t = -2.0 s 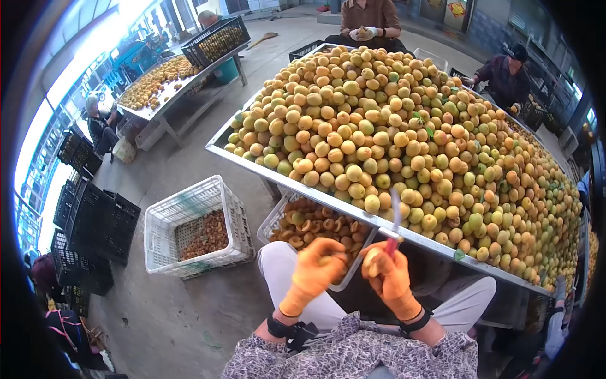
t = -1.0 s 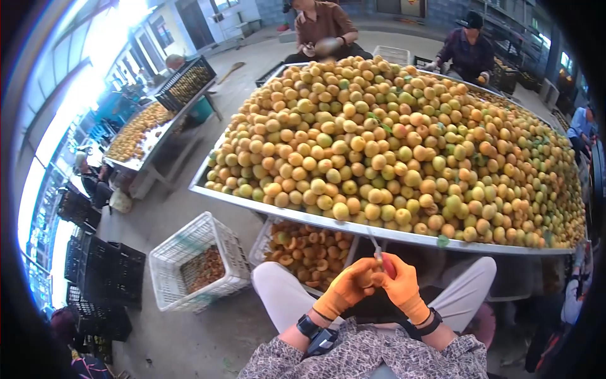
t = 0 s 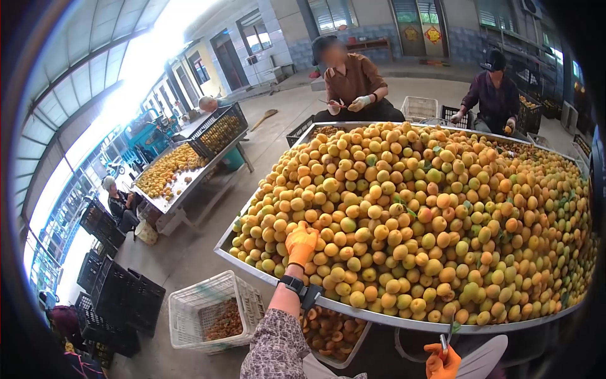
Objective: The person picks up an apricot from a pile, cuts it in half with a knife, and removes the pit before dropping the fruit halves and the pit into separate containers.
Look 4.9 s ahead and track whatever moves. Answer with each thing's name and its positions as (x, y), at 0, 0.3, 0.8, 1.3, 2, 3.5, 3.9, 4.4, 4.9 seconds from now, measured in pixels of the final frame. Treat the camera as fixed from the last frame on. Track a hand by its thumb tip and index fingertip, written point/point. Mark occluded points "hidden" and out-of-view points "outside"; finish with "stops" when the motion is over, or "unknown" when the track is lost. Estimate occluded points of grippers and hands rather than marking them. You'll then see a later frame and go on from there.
red-handled curved knife: (445, 343) (438, 333) (379, 354) (356, 374) (374, 365) outside outside outside outside
orange apricot: (305, 228) (321, 234) (357, 344) (350, 368) (364, 363) (395, 371) outside outside outside
left hand: (314, 229)/(306, 224) (315, 235)/(320, 223) (366, 356)/(366, 330) (364, 375)/(359, 359) (374, 370)/(370, 357) outside/(400, 349) outside/(400, 360) outside outside
right hand: (429, 354)/(427, 346) (432, 345)/(425, 339) (385, 368)/(373, 373) outside (384, 372)/outside outside outside outside outside

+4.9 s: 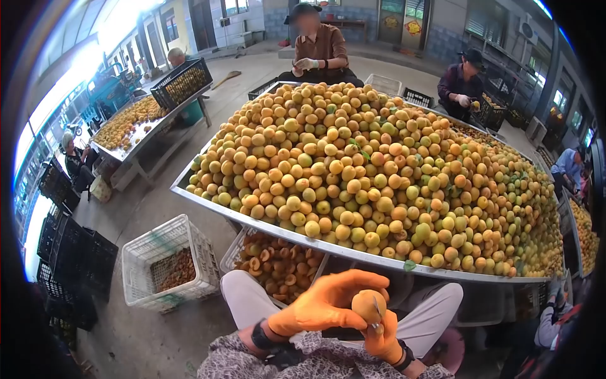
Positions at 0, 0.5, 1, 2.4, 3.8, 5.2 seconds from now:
red-handled curved knife: (378, 324) (378, 320) (373, 316) (295, 270) (407, 261) (360, 278)
orange apricot: (368, 306) (367, 304) (357, 300) (274, 288) hidden hidden
left hand: (368, 323)/(385, 283) (366, 328)/(385, 290) (355, 317)/(373, 282) (264, 287)/(282, 282) (267, 227)/(260, 208) (267, 213)/(300, 210)
right hand: (374, 323)/(357, 314) (371, 316)/(359, 318) (372, 320)/(366, 323) (285, 290)/(288, 265) (406, 275)/(407, 265) (367, 295)/(356, 298)

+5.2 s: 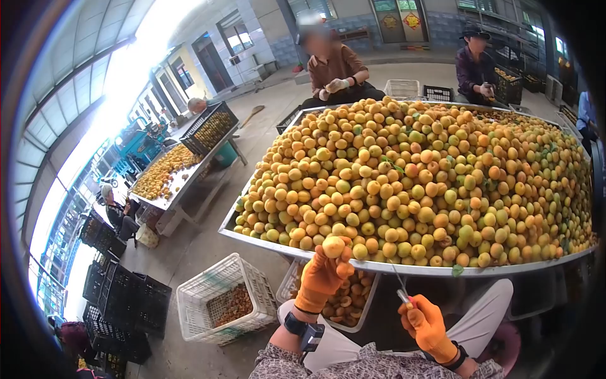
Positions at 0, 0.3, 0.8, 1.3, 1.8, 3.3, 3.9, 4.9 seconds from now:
red-handled curved knife: (404, 295) (402, 299) (387, 310) (388, 315) (391, 314) (414, 309) (415, 319) (429, 333)
yellow-orange apricot: (333, 246) (365, 288) (376, 305) (378, 313) (380, 315) (401, 293) (404, 308) (413, 326)
left hand: (312, 247)/(343, 239) (373, 302)/(371, 274) (387, 317)/(382, 291) (393, 319)/(386, 303) (387, 318)/(384, 306) (386, 289)/(412, 283) (402, 312)/(414, 292) (413, 350)/(433, 308)
right hand: (411, 309)/(403, 313) (411, 314)/(399, 320) (398, 321)/(390, 329) (396, 326)/(390, 335) (394, 321)/(393, 333) (421, 319)/(414, 330) (414, 331)/(402, 322) (426, 333)/(408, 327)

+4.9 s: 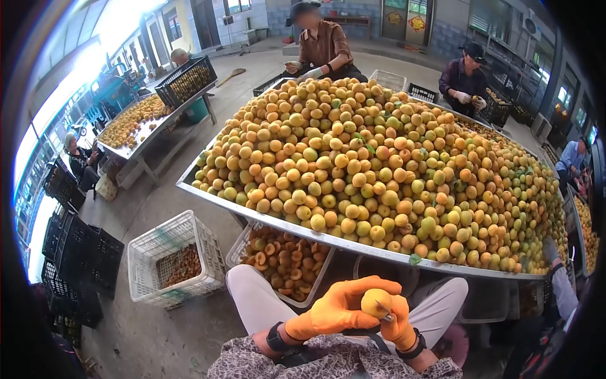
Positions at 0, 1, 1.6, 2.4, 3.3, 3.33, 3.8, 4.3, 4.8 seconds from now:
red-handled curved knife: (388, 316) (374, 307) (365, 280) (361, 269) (332, 251) (331, 251) (322, 257) (352, 242) (426, 269)
yellow-orange apricot: (376, 303) (357, 294) (351, 284) (349, 281) (317, 285) (315, 285) (307, 278) hidden hidden
left hand: (376, 329)/(396, 287) (356, 311)/(367, 285) (348, 280)/(364, 262) (341, 272)/(349, 266) (321, 295)/(319, 270) (320, 294)/(318, 270) (299, 282)/(292, 280) (353, 279)/(357, 271) (393, 201)/(393, 194)
right hand: (386, 315)/(365, 306) (377, 313)/(381, 317) (355, 301)/(362, 275) (346, 286)/(345, 281) (331, 271)/(311, 283) (329, 272)/(310, 283) (323, 267)/(302, 282) (353, 255)/(350, 246) (430, 278)/(418, 285)

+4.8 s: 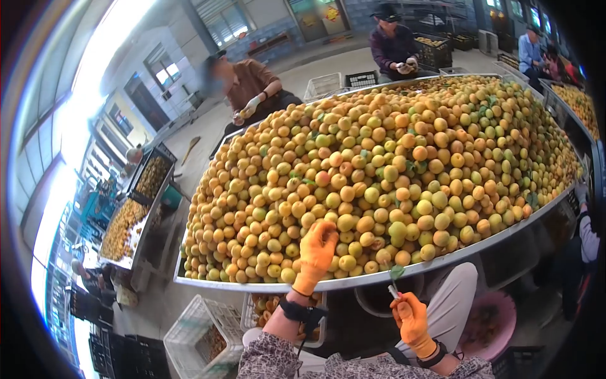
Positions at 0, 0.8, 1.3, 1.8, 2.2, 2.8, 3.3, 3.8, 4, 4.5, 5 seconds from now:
red-handled curved knife: (395, 291) (400, 273) (341, 318) (338, 335) (338, 321) (352, 338) (347, 347) (346, 350) (357, 358) stops
yellow apricot: (328, 234) (351, 257) (332, 320) (331, 334) (331, 325) (325, 326) (328, 331) (322, 343) (320, 354) (328, 360) (323, 358)
left hand: (337, 234)/(335, 228) (358, 269)/(353, 244) (338, 336)/(341, 306) (342, 335)/(335, 324) (339, 325)/(334, 316) (339, 327)/(325, 313) (333, 341)/(326, 308) (320, 355)/(313, 319) (316, 371)/(328, 328) (333, 376)/(331, 340) (327, 378)/(333, 342)
right hand: (401, 301)/(394, 308) (408, 285)/(397, 298) (351, 330)/(352, 339) (339, 344)/(349, 343) (349, 327)/(352, 346) (361, 350)/(366, 351) (349, 357)/(357, 355) (342, 362)/(353, 358) (349, 364)/(350, 355) (352, 364)/(360, 361) (349, 363)/(352, 358)

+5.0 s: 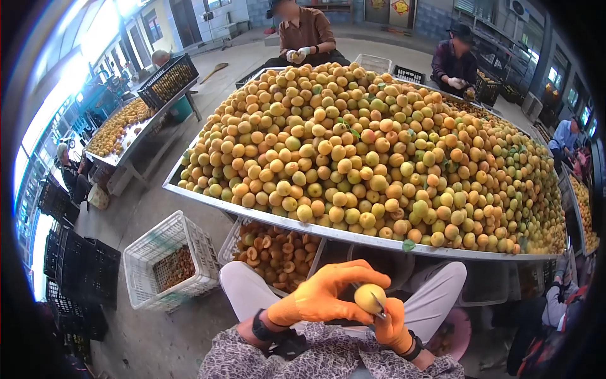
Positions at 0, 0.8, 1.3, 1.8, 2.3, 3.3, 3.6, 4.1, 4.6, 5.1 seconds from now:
red-handled curved knife: (382, 313) (380, 304) (367, 289) (347, 282) (344, 280) (335, 251) (350, 248) (304, 272) (327, 294) (358, 291)
yellow apricot: (370, 298) (363, 288) (337, 264) (343, 296) (343, 288) (321, 272) (283, 275) (300, 289) (331, 307) (329, 311)
left hand: (368, 323)/(386, 280) (366, 308)/(373, 271) (341, 279)/(346, 251) (353, 288)/(361, 283) (340, 266)/(355, 265) (317, 261)/(315, 252) (269, 256)/(290, 267) (286, 268)/(310, 283) (326, 280)/(342, 298) (330, 289)/(336, 308)
right hand: (378, 313)/(368, 313) (378, 308)/(373, 308) (377, 301)/(378, 310) (345, 303)/(347, 271) (337, 293)/(342, 271) (333, 263)/(319, 269) (325, 264)/(320, 245) (302, 299)/(305, 276) (338, 305)/(337, 289) (347, 314)/(351, 298)

